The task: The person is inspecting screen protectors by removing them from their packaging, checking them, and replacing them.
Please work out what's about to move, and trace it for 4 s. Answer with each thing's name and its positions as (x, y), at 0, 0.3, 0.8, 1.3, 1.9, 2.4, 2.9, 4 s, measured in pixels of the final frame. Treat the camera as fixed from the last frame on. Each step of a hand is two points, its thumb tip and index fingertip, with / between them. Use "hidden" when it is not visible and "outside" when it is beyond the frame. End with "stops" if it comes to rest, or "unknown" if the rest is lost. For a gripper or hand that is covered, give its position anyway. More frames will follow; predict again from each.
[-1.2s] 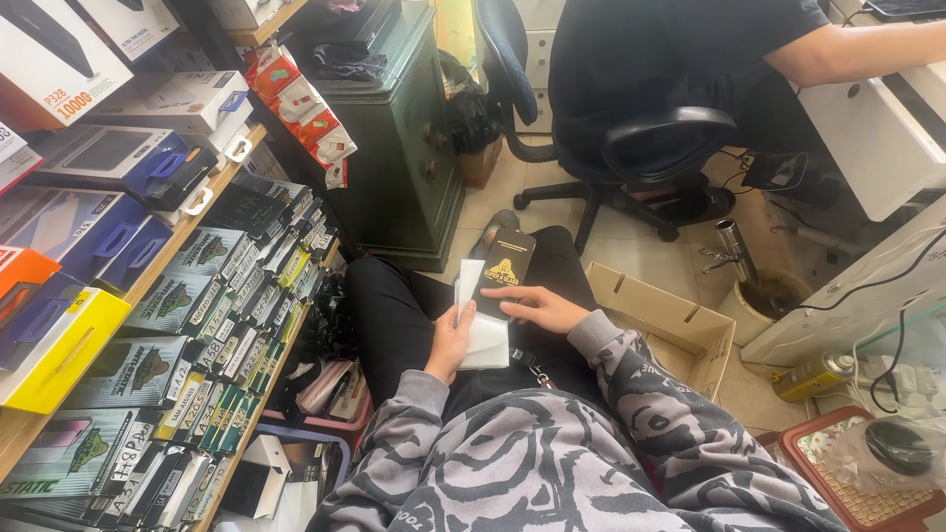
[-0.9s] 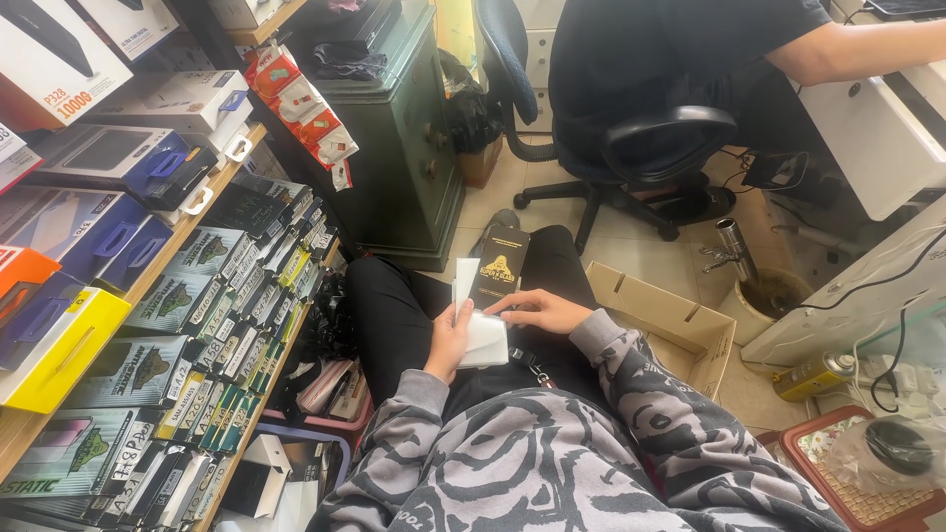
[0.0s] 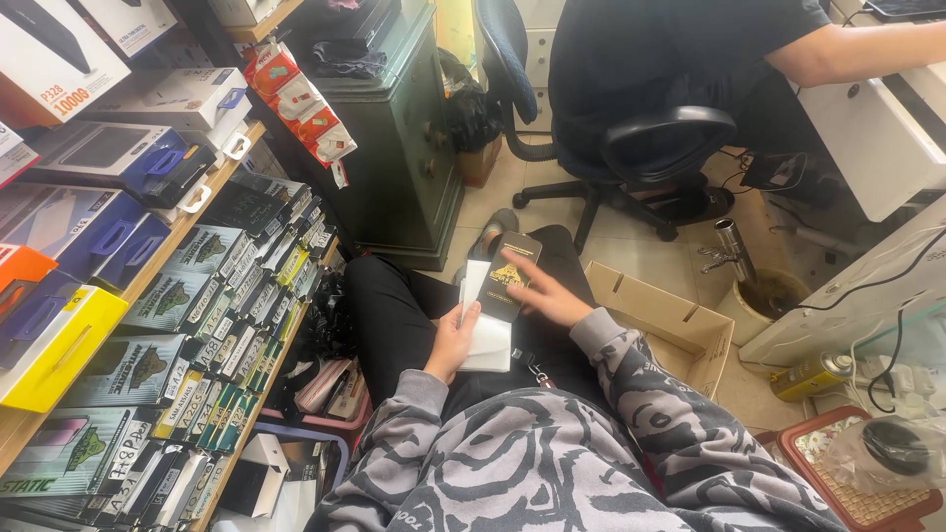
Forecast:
black screen protector with gold logo: (508, 275) (507, 271) (515, 279) (504, 269) (511, 279) (508, 273) (512, 276) (535, 241)
right hand: (506, 289)/(501, 249) (493, 315)/(476, 298) (520, 266)/(525, 233) (499, 314)/(482, 304) (522, 267)/(521, 236) (499, 310)/(483, 296) (526, 263)/(547, 224) (539, 247)/(565, 245)

